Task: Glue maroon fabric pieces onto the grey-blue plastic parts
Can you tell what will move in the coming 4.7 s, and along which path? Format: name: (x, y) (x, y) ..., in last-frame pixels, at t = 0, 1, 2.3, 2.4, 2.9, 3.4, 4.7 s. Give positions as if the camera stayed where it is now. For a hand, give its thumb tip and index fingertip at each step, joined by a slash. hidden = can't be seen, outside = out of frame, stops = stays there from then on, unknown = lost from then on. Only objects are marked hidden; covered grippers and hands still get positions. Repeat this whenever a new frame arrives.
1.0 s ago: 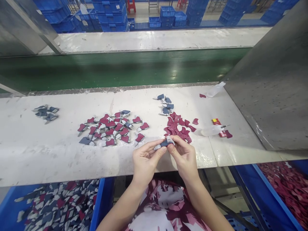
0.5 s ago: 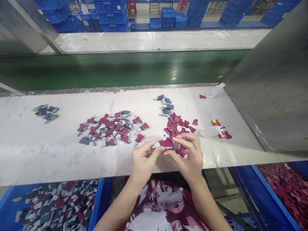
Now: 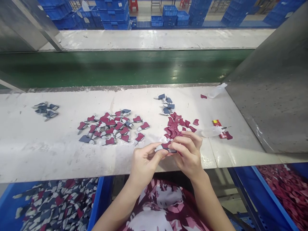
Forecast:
grey-blue plastic part with maroon panel: (165, 148) (167, 143) (163, 140) (160, 141) (162, 144) (167, 145) hidden
left hand: (167, 150)/(168, 147) (166, 150)/(166, 138) (114, 117)/(117, 114) (113, 117)/(116, 114) (116, 115)/(118, 111) (167, 153)/(166, 144) (144, 101)/(145, 99)
right hand: (172, 146)/(168, 148) (169, 145)/(167, 135) (163, 144)/(163, 138) (160, 143)/(160, 138) (166, 151)/(166, 138) (175, 156)/(173, 143) (207, 136)/(211, 133)

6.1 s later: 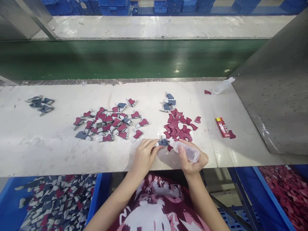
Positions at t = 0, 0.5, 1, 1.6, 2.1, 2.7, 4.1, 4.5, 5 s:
grey-blue plastic part: (163, 142) (163, 142) (163, 142) (163, 142) (162, 143) (162, 142) (156, 138) stops
clear glue squeeze bottle: (187, 151) (188, 151) (187, 151) (192, 153) (184, 153) (183, 150) (212, 133) (216, 135) (219, 135)
left hand: (159, 145)/(162, 141) (160, 145)/(162, 142) (160, 145)/(161, 141) (161, 146)/(161, 142) (159, 146)/(162, 140) (159, 146)/(162, 140) (154, 141)/(154, 138) (154, 140)/(152, 134) (153, 140)/(151, 134)
right hand: (179, 146)/(179, 142) (181, 145)/(181, 142) (180, 146)/(180, 142) (186, 147)/(183, 145) (178, 148)/(175, 144) (177, 147)/(175, 142) (212, 130)/(228, 129) (209, 136)/(234, 132) (181, 132)/(178, 130)

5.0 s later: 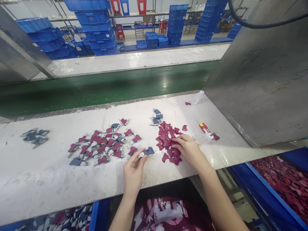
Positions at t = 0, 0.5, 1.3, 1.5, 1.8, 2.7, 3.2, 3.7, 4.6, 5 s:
grey-blue plastic part: (149, 151) (150, 149) (154, 148) (153, 148) (153, 149) (152, 153) (156, 156) (154, 156) (156, 159) (154, 155)
maroon fabric piece: hidden hidden (156, 151) (155, 151) (155, 153) (155, 156) (159, 160) (157, 159) stops
left hand: (147, 154)/(145, 149) (148, 153)/(147, 147) (153, 154)/(150, 145) (153, 155)/(150, 146) (152, 156)/(149, 147) (153, 157)/(151, 150) (158, 159)/(156, 151) (156, 160)/(154, 151) (158, 165)/(156, 156) (154, 160)/(153, 152)
right hand: (173, 142)/(170, 141) (172, 140)/(171, 136) (159, 149)/(158, 147) (159, 150)/(158, 148) (159, 150)/(157, 149) (159, 154)/(158, 145) (163, 155)/(156, 151) (161, 158)/(155, 149) (161, 158)/(156, 156) (156, 160)/(155, 150)

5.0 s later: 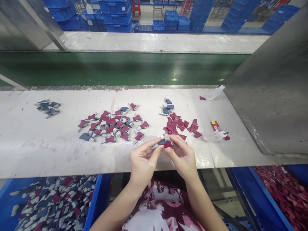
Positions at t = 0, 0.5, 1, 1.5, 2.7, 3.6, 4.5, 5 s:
grey-blue plastic part: (163, 142) (167, 140) (168, 153) (169, 151) (161, 142) (157, 128) (132, 115) (117, 107)
grey-blue plastic part: hidden hidden (189, 64) (189, 64) (189, 64) (189, 64) (150, 73) (171, 132)
clear glue squeeze bottle: (214, 136) (214, 136) (214, 136) (214, 136) (214, 136) (214, 136) (210, 137) (217, 157)
maroon fabric piece: (167, 145) (165, 146) (171, 149) hidden (162, 146) (159, 130) hidden hidden
left hand: (163, 146)/(163, 139) (160, 149)/(167, 141) (166, 151)/(169, 147) (169, 151)/(171, 148) (160, 145)/(163, 140) (157, 127)/(160, 124) (153, 78)/(150, 74) (155, 134)/(160, 132)
right hand: (165, 147)/(164, 137) (167, 142)/(165, 138) (171, 151)/(169, 144) (170, 150)/(168, 148) (167, 144)/(162, 140) (164, 130)/(161, 126) (196, 140)/(201, 131) (205, 149)/(218, 151)

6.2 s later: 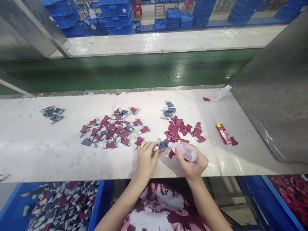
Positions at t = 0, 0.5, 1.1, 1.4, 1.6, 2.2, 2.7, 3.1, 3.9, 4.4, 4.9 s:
grey-blue plastic part: (162, 145) (161, 145) (161, 146) (161, 146) (161, 146) (159, 146) (158, 145) (160, 145) (159, 145) (154, 149) (147, 150)
clear glue squeeze bottle: (185, 151) (185, 151) (187, 152) (190, 153) (190, 154) (182, 153) (181, 152) (198, 152) (222, 163) (215, 150) (215, 150)
maroon fabric piece: hidden hidden hidden hidden hidden hidden hidden hidden hidden (183, 150) (180, 144)
left hand: (159, 147)/(161, 145) (159, 148)/(160, 145) (160, 148)/(160, 145) (160, 148)/(160, 145) (160, 148)/(160, 145) (160, 148)/(160, 145) (160, 149)/(160, 145) (160, 148)/(160, 145) (158, 147)/(158, 143) (159, 149)/(159, 145) (155, 151)/(155, 143)
right hand: (176, 147)/(180, 144) (176, 147)/(180, 144) (179, 147)/(182, 145) (182, 149)/(184, 147) (182, 149)/(184, 148) (174, 149)/(176, 147) (173, 148)/(175, 145) (189, 146)/(193, 144) (204, 154)/(236, 165) (180, 149)/(185, 146) (179, 146)/(178, 145)

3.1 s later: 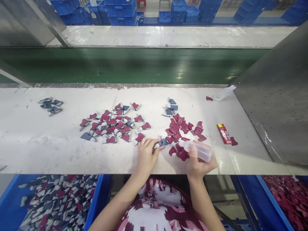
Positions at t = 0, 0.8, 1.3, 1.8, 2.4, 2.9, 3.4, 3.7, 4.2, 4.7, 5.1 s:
grey-blue plastic part: (163, 142) (161, 141) (161, 143) (157, 143) (159, 145) (161, 146) (160, 148) (162, 149) (164, 149) (167, 150) (167, 148)
clear glue squeeze bottle: (199, 151) (222, 163) (216, 149) stops
maroon fabric piece: hidden hidden (184, 148) (182, 142) (163, 149) (161, 151) (163, 153) (165, 154) (165, 154) hidden hidden
left hand: (161, 145)/(161, 142) (159, 144)/(159, 140) (160, 146)/(160, 142) (155, 147)/(156, 140) (156, 151)/(158, 141) (158, 154)/(159, 143) (161, 154)/(160, 144) (163, 155)/(163, 145) (166, 155)/(164, 144) (167, 155)/(167, 148) (168, 153)/(166, 148)
right hand: (191, 145)/(194, 143) (205, 153)/(236, 165) (181, 147)/(185, 145) (181, 144)/(179, 142) (159, 150)/(167, 149) (165, 153)/(166, 155) (166, 154)/(167, 155) (167, 152)/(165, 142) (171, 152)/(167, 144) stops

